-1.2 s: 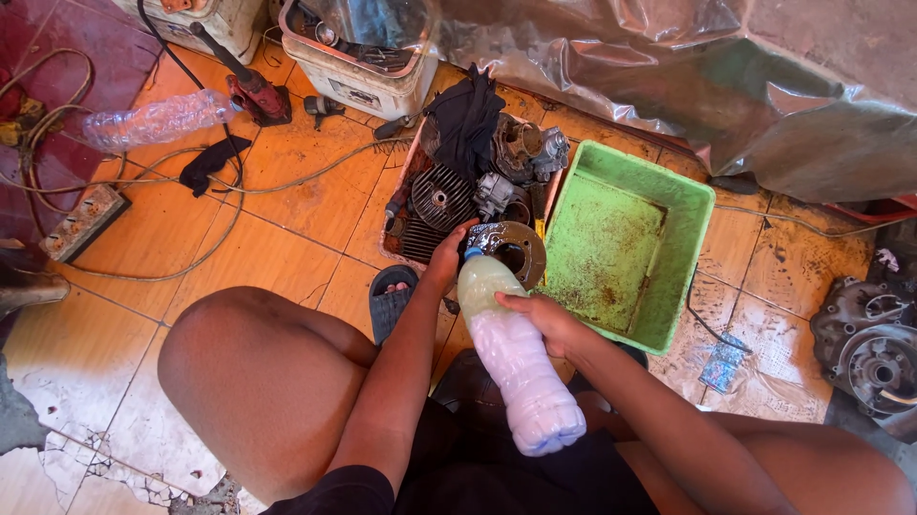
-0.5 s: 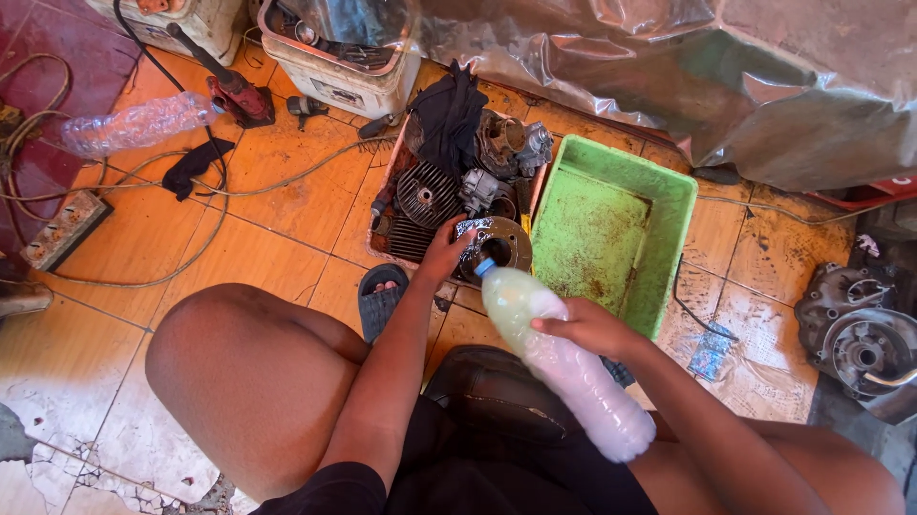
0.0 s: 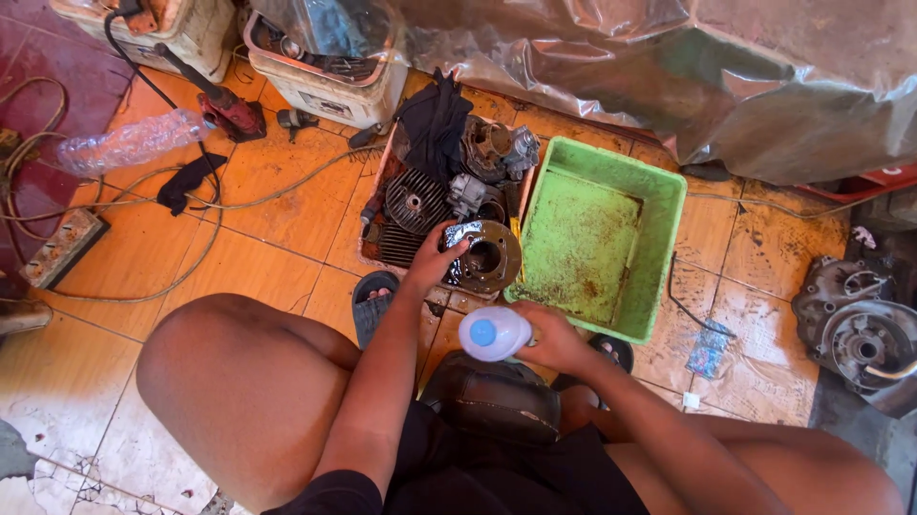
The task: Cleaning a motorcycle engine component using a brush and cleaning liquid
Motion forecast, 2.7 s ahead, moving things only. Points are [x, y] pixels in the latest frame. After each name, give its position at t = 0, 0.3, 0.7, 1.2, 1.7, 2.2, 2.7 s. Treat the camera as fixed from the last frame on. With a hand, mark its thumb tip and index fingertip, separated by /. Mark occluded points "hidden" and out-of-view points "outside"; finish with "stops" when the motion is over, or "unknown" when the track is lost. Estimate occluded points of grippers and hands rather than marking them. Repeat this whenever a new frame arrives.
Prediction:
yellow-handled brush: [516, 235] [516, 235] [516, 235] [513, 232] [532, 237] [516, 240] [536, 243]
left hand: [468, 243]/[453, 224] [465, 230]/[453, 220] [462, 251]/[455, 221] [462, 238]/[453, 224] [467, 250]/[453, 223] [476, 264]/[452, 224] [476, 260]/[450, 225]
right hand: [503, 351]/[506, 318] [495, 344]/[493, 314] [528, 314]/[512, 309] [522, 261]/[531, 258] [554, 271]/[548, 256] [554, 277]/[530, 251] [585, 271]/[555, 255]

